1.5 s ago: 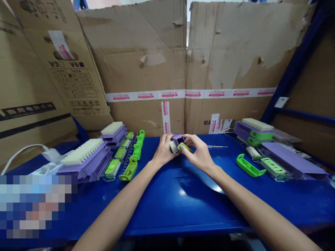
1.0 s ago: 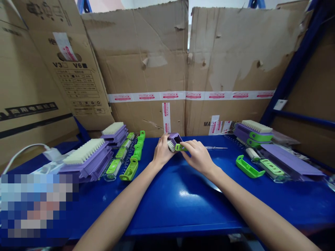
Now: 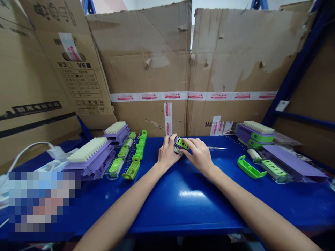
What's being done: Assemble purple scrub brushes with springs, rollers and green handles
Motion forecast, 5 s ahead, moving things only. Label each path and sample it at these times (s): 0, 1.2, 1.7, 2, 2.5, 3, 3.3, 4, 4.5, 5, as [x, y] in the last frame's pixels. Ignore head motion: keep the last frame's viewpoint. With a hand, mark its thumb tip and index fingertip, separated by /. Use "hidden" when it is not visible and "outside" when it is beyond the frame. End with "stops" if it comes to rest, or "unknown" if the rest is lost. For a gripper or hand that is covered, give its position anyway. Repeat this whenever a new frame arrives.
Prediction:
purple scrub brush: [177, 146] [172, 142] [172, 140] [177, 143] [181, 145] [182, 143] [181, 147] [177, 147] stops
green slotted plate: [182, 143] [175, 140] [176, 139] [180, 143] [187, 146] hidden hidden hidden hidden hidden
white roller in green holder: [254, 155] [254, 155] [254, 155] [254, 155] [254, 155] [254, 155] [254, 155] [254, 155] [231, 152] [208, 148]
clear plastic cover: [255, 158] [255, 158] [255, 158] [255, 158] [255, 158] [255, 158] [255, 158] [255, 158] [235, 158] [214, 157]
left hand: [181, 150]/[176, 134] [172, 147]/[173, 131] [172, 149]/[177, 138] [174, 152]/[182, 142] [180, 154]/[186, 139] [182, 151]/[180, 137] [181, 153]/[180, 140] [177, 153]/[176, 141] stops
right hand: [181, 149]/[182, 140] [206, 144]/[207, 141] [204, 144]/[203, 140] [205, 146]/[205, 143] [189, 146]/[188, 137] [191, 144]/[192, 138] [193, 149]/[191, 143] [217, 141]/[217, 140] [247, 148]/[243, 146] [212, 149]/[207, 144]

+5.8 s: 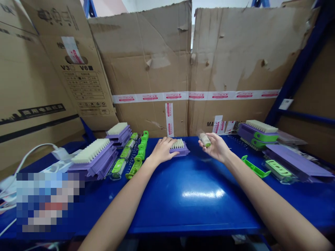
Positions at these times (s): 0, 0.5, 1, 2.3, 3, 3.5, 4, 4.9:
purple scrub brush: [178, 148] [179, 148] [179, 146] [180, 146] [178, 144] [179, 144] [174, 142] [178, 146]
white roller in green holder: [205, 140] [204, 144] [197, 144] [193, 144] [192, 145] [191, 147] [184, 139] [189, 146]
clear plastic cover: [203, 137] [205, 151] hidden [204, 144] [204, 144] [204, 144] [204, 144] [198, 151]
right hand: [205, 135]/[201, 137] [204, 140]/[206, 141] [196, 138]/[196, 137] [192, 147]/[193, 133] [194, 137]/[185, 142] [191, 139]/[185, 145] [210, 132]/[207, 133] [194, 144]/[198, 139]

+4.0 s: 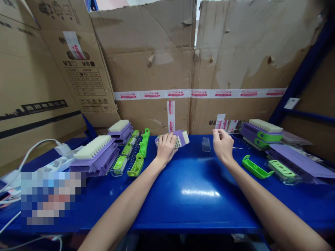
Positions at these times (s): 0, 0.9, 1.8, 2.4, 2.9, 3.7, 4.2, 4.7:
purple scrub brush: [176, 140] [180, 144] [180, 146] [181, 145] [189, 154] stops
white roller in green holder: [186, 137] [191, 144] [193, 146] [194, 147] hidden hidden hidden hidden
clear plastic cover: [206, 144] [200, 149] [196, 147] [195, 148] hidden hidden hidden hidden
purple scrub brush: [303, 163] [303, 163] [303, 163] [303, 163] [303, 163] [303, 163] [297, 159] [258, 151]
left hand: [176, 147]/[178, 138] [179, 151]/[183, 141] [182, 153]/[184, 143] [180, 148]/[174, 137] [180, 139]/[172, 134] [180, 143]/[175, 143] [184, 146]/[176, 144] [191, 159]/[178, 144]
right hand: [213, 130]/[209, 131] [196, 142]/[199, 137] [190, 143]/[195, 132] [197, 142]/[198, 134] [198, 139]/[196, 133] [208, 137]/[208, 129] [271, 155]/[282, 147] unknown

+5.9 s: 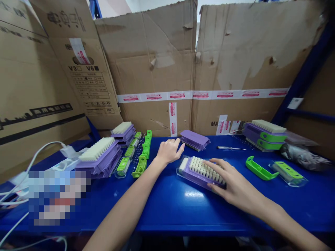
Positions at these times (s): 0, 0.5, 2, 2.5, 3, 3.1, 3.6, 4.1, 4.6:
purple scrub brush: [202, 174] [223, 157] hidden hidden [312, 171] stops
clear plastic cover: [181, 168] [199, 169] hidden hidden hidden hidden hidden hidden hidden
purple scrub brush: [194, 140] [194, 140] [194, 140] [194, 140] [194, 140] [194, 140] [190, 143] [183, 142] [182, 142]
green handle cap: [261, 169] [261, 169] [261, 169] [261, 169] [261, 169] [261, 169] [261, 169] [261, 169] [231, 156]
left hand: [183, 145]/[179, 145] [184, 146]/[179, 144] [183, 141]/[183, 150] [182, 142]/[183, 150] [182, 143]/[183, 151] [182, 143]/[183, 151] [192, 151]/[186, 138] [181, 149]/[180, 140] [182, 150]/[181, 140]
right hand: [209, 182]/[202, 162] [228, 159]/[236, 135] unknown

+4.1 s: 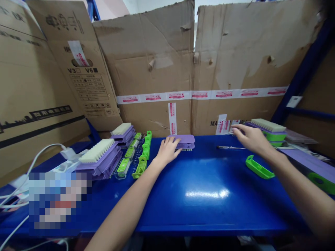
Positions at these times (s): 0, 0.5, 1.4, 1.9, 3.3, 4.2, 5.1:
purple scrub brush: [183, 142] [182, 142] [188, 149] [185, 145] [187, 145] [190, 153] [189, 145]
green handle cap: [260, 169] [230, 156] [194, 143] [195, 143] hidden hidden [179, 150]
left hand: [181, 149]/[180, 140] [182, 150]/[181, 140] [187, 158]/[189, 139] [183, 153]/[186, 137] [189, 156]/[187, 138] [189, 149]/[187, 142] [186, 155]/[179, 138]
right hand: [234, 129]/[231, 128] [225, 155]/[224, 150] [197, 144]/[196, 140] [197, 146]/[194, 136] [199, 140]/[195, 141] [208, 135]/[203, 138] [237, 150]/[234, 147]

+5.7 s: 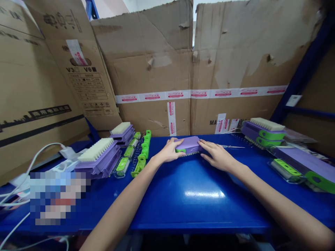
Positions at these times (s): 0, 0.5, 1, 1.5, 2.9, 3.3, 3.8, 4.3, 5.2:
purple scrub brush: [189, 146] [185, 143] [181, 139] [181, 139] [181, 139] [182, 140] [177, 140] [183, 136] [183, 136]
green handle cap: [181, 151] [179, 148] [175, 145] [176, 145] [176, 145] [176, 146] [173, 142] [171, 138] [171, 138]
roller in clear cover: [286, 173] [286, 173] [269, 169] [256, 165] [240, 155] [234, 157] stops
metal spring: hidden hidden hidden hidden hidden hidden [245, 139] [197, 147] [189, 143]
left hand: [185, 155]/[184, 139] [185, 152]/[181, 138] [178, 146]/[175, 137] [178, 146]/[175, 137] [178, 147]/[176, 137] [178, 147]/[176, 137] [170, 143]/[172, 137] [190, 153]/[193, 145] [189, 148]/[190, 141]
right hand: [202, 155]/[196, 142] [215, 155]/[211, 143] [244, 161]/[245, 155] [255, 160]/[248, 150] [244, 147]/[239, 149] [242, 140]/[240, 137] [245, 139]/[244, 135] [203, 153]/[197, 144] [196, 146]/[193, 142]

